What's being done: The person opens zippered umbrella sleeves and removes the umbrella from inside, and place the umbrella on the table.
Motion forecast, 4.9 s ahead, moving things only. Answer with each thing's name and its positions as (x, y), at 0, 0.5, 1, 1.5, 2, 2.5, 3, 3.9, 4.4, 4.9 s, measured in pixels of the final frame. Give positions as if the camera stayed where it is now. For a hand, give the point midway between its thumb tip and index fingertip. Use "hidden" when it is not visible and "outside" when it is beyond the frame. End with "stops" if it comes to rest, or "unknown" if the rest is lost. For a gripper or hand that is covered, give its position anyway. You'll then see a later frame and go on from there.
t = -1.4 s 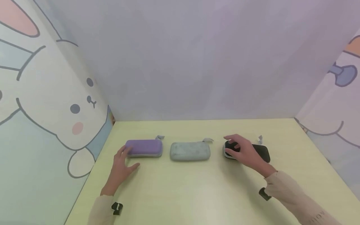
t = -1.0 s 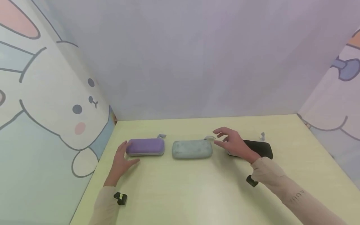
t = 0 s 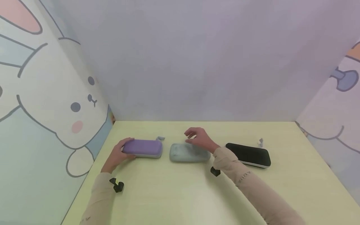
right hand: (185, 139) (170, 139) (159, 142) (160, 142) (159, 142) (162, 143) (163, 143) (165, 145) (166, 146) (165, 148)

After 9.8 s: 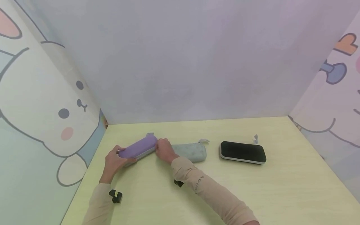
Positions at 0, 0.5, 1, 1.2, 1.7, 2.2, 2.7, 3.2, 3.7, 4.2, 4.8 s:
left hand: (128, 156) (129, 157) (130, 159) (130, 159) (129, 159) (128, 160) (129, 161) (130, 161) (131, 162) stops
right hand: (160, 149) (159, 150) (158, 150) (158, 150) (157, 150) (156, 150) (152, 154) (151, 154) (150, 156) (149, 159) (148, 160)

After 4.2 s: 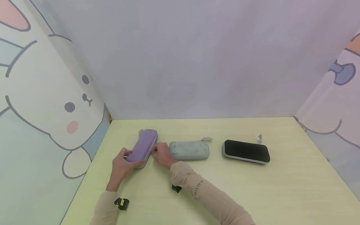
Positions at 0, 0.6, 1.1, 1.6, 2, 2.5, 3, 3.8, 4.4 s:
right hand: (153, 155) (151, 156) (151, 157) (152, 159) (152, 161) (153, 163) (153, 165) stops

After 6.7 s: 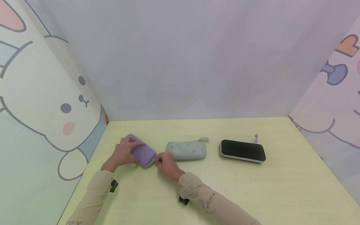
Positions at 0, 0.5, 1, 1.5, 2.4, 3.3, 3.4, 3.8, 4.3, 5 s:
left hand: (139, 155) (137, 153) (127, 147) (128, 149) stops

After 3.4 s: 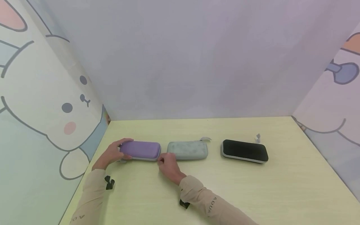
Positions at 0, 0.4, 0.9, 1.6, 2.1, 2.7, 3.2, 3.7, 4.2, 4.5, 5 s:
right hand: (157, 163) (157, 164) (155, 164) (153, 164) (151, 164) (147, 164) (145, 166) (139, 165) (137, 168) (135, 166) (138, 165)

